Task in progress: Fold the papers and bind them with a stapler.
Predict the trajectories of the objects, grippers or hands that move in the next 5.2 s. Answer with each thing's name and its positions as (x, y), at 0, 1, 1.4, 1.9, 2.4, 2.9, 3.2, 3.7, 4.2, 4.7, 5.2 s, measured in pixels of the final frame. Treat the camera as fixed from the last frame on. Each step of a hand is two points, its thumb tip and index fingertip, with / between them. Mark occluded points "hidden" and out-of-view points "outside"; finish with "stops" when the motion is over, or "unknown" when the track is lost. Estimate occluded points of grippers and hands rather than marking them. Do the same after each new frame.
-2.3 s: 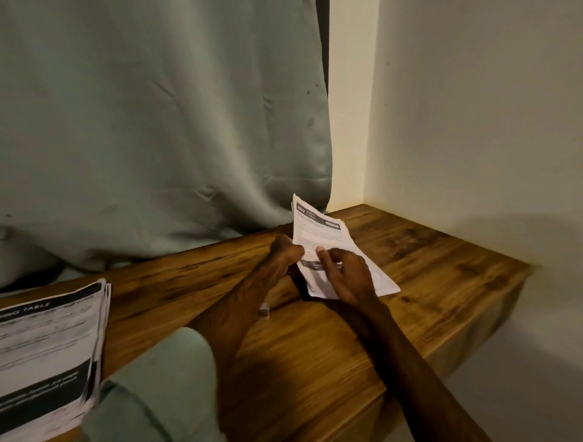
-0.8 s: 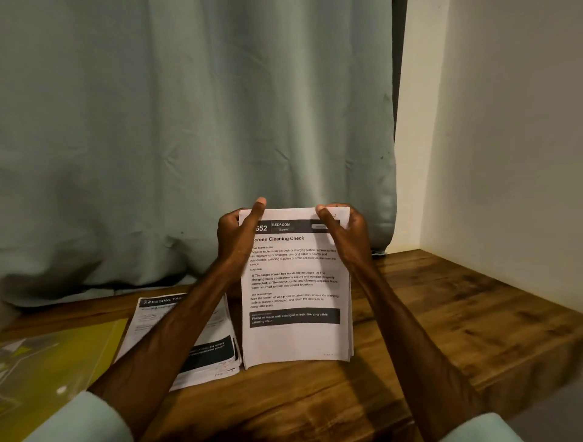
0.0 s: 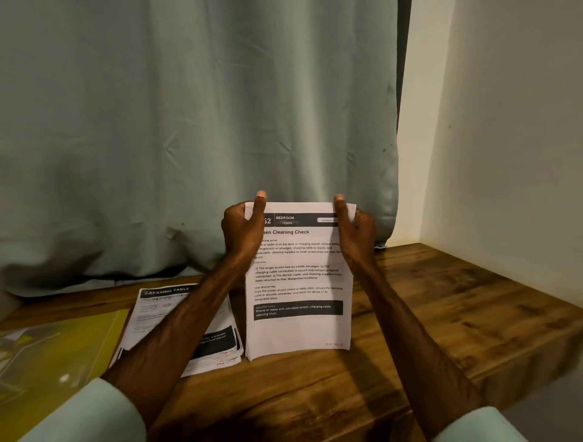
Screen Cleaning Check paper packet: (299, 278) (300, 276) (302, 308) (291, 356) (287, 364) (292, 369) stops
small blue and metal stapler: hidden hidden hidden (320, 304) (326, 308) (304, 276) (290, 277) (282, 286) (282, 285) (280, 286) (276, 285)
left hand: (261, 193)/(264, 216) (273, 254)/(275, 257) (248, 272)/(249, 265) (254, 301)/(253, 300) (252, 307)/(253, 304) (255, 309)/(255, 304) (255, 308)/(257, 303) (257, 306)/(260, 301) stops
right hand: (341, 200)/(330, 218) (323, 281)/(328, 276) (324, 286)/(321, 279) (303, 336)/(301, 330) (323, 317)/(330, 315) (305, 266)/(294, 272) (288, 267)/(279, 274) (272, 296)/(264, 287) (270, 294)/(263, 286) (269, 294)/(261, 288) (263, 289)/(259, 284)

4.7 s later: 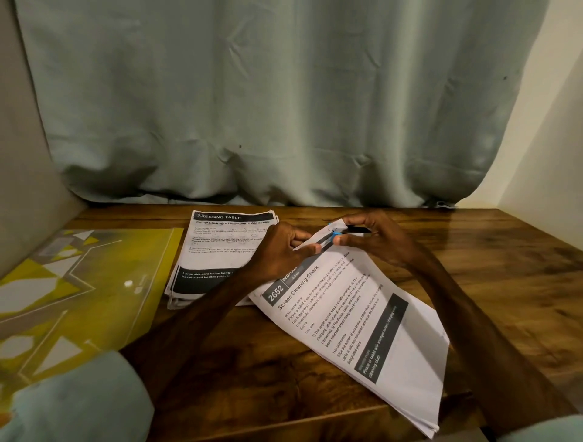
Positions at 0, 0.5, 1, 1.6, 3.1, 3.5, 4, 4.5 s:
Screen Cleaning Check paper packet: (354, 321) (352, 321) (350, 322) (352, 326) (348, 329) (348, 328) (326, 304) (271, 228)
small blue and metal stapler: (353, 231) (346, 229) (372, 228) (355, 225) (414, 252) (373, 252) (378, 254) (382, 256)
left hand: (320, 246)/(321, 240) (318, 245)/(321, 241) (316, 249)/(317, 245) (317, 254)/(320, 249) (317, 256)/(316, 251) (316, 257)/(316, 252) (304, 231)/(305, 228) (236, 201)/(238, 205)
right hand: (338, 238)/(328, 230) (330, 232)/(325, 225) (353, 225)/(356, 238) (332, 236)/(338, 234) (412, 252)/(413, 254) (371, 255)/(374, 252) (349, 270)/(342, 262) (297, 219)/(297, 221)

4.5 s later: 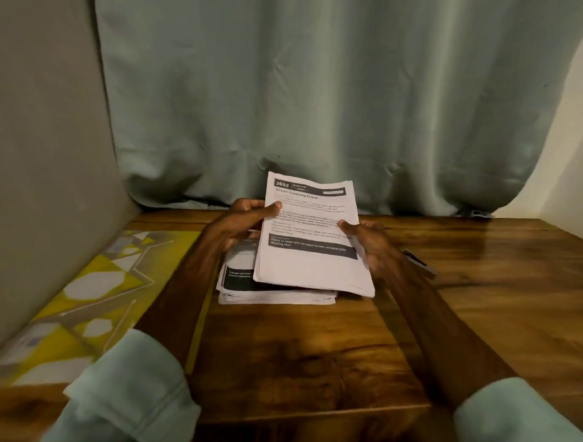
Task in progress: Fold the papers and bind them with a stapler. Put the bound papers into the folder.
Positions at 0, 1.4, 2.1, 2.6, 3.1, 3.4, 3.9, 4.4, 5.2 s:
Screen Cleaning Check paper packet: (312, 233) (307, 197) (329, 206) (332, 247) (331, 276) (331, 276) (331, 276) (331, 276) (325, 276)
Dressing Table paper packet with handwriting: (273, 271) (298, 212) (330, 211) (336, 257) hidden hidden hidden hidden hidden
yellow patterned plastic folder: (118, 296) (118, 296) (118, 296) (118, 296) (118, 296) (151, 293) (167, 291) (160, 291) (153, 291)
left hand: (281, 208)/(282, 211) (288, 190)/(285, 189) (304, 192)/(266, 173) (307, 222)/(292, 219) (234, 257)/(226, 251) (181, 296)/(165, 284) (175, 284)/(203, 278) (199, 278)/(199, 269) (268, 268)/(280, 261)
right hand: (336, 225)/(335, 227) (328, 219)/(330, 215) (362, 212)/(368, 200) (354, 243)/(359, 237) (268, 277)/(267, 272) (188, 312)/(209, 303) (189, 290)/(208, 272) (219, 270)/(233, 268) (318, 252)/(334, 282)

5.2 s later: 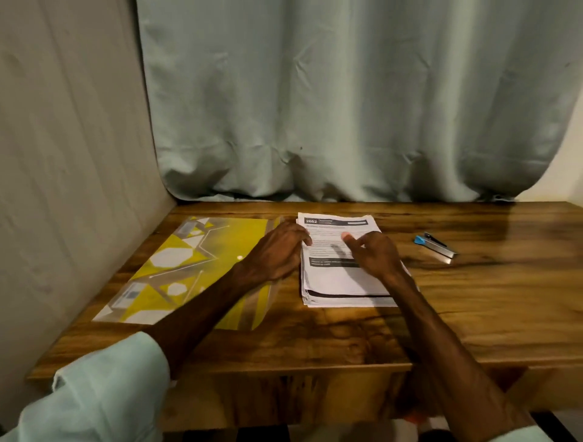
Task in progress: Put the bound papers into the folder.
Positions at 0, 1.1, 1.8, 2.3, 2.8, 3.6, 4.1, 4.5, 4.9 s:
Screen Cleaning Check paper packet: (346, 257) (365, 238) (319, 255) (305, 250) (275, 242) (240, 266) (214, 270) stops
left hand: (294, 248)/(305, 243) (297, 248)/(305, 241) (255, 263)/(242, 240) (229, 224)/(233, 218) (235, 224)/(240, 221) (240, 230)/(241, 233) (240, 231)/(238, 232) (242, 233)/(237, 232) (242, 236)/(239, 235)
right hand: (340, 232)/(355, 261) (403, 221)/(397, 214) (355, 255)/(355, 248) (345, 238)/(342, 231) (310, 232)/(309, 223) (256, 265)/(259, 261) (327, 239)/(340, 237) (378, 259)/(397, 251) (386, 244)/(400, 241)

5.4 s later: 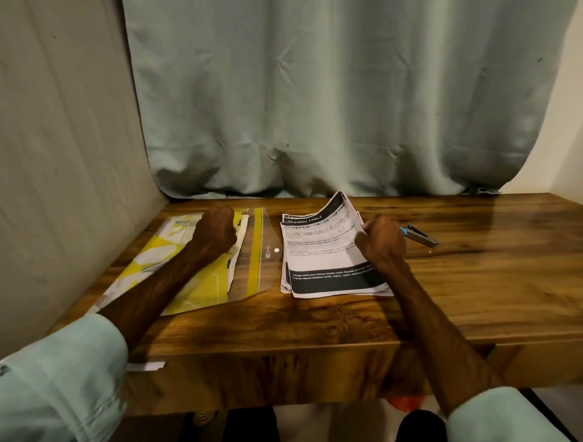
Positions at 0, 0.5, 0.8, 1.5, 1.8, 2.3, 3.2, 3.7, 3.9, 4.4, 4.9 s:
Dressing Table paper packet with handwriting: (332, 248) (320, 246) (315, 246) (329, 194) (290, 237) (270, 232) (215, 255) (208, 256) stops
Dressing Table paper packet: hidden hidden hidden (327, 255) (327, 255) (327, 255) (327, 255) (327, 255) (327, 255) (327, 252) (330, 243)
left hand: (230, 233)/(227, 231) (231, 232)/(228, 230) (232, 232)/(227, 230) (228, 227)/(224, 227) (224, 227)/(220, 229) (218, 219)/(218, 220) (222, 216)/(218, 217) (225, 224)/(216, 234) (226, 224)/(218, 233) (229, 233)/(226, 233) (230, 231)/(226, 233)
right hand: (358, 238)/(363, 235) (334, 241)/(342, 238) (332, 240)/(340, 234) (354, 198)/(359, 197) (313, 227)/(317, 222) (294, 224)/(298, 221) (230, 235)/(230, 237) (236, 243)/(236, 244) (280, 231)/(281, 231) (344, 249)/(366, 236) (357, 217)/(362, 215)

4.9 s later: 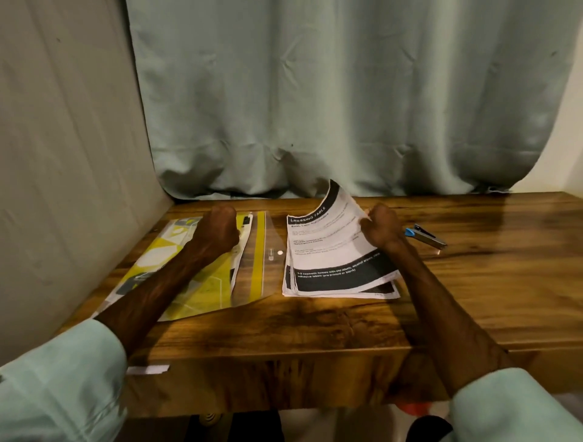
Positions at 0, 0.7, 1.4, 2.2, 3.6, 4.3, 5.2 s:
Dressing Table paper packet: (335, 245) (300, 240) (253, 243) (215, 259) (209, 262) (209, 262) hidden
paper packet numbered 2800: (340, 264) (340, 264) (340, 264) (340, 264) (333, 252) (297, 233) (229, 255)
left hand: (234, 233)/(231, 235) (225, 225)/(222, 228) (228, 220)/(226, 221) (233, 222)/(227, 226) (234, 230)/(231, 232) (229, 221)/(225, 222) (229, 228)/(230, 224)
right hand: (363, 217)/(368, 216) (330, 225)/(326, 219) (287, 225)/(286, 221) (242, 252)/(244, 248) (347, 252)/(361, 234) (321, 220)/(323, 214) (254, 240)/(258, 238)

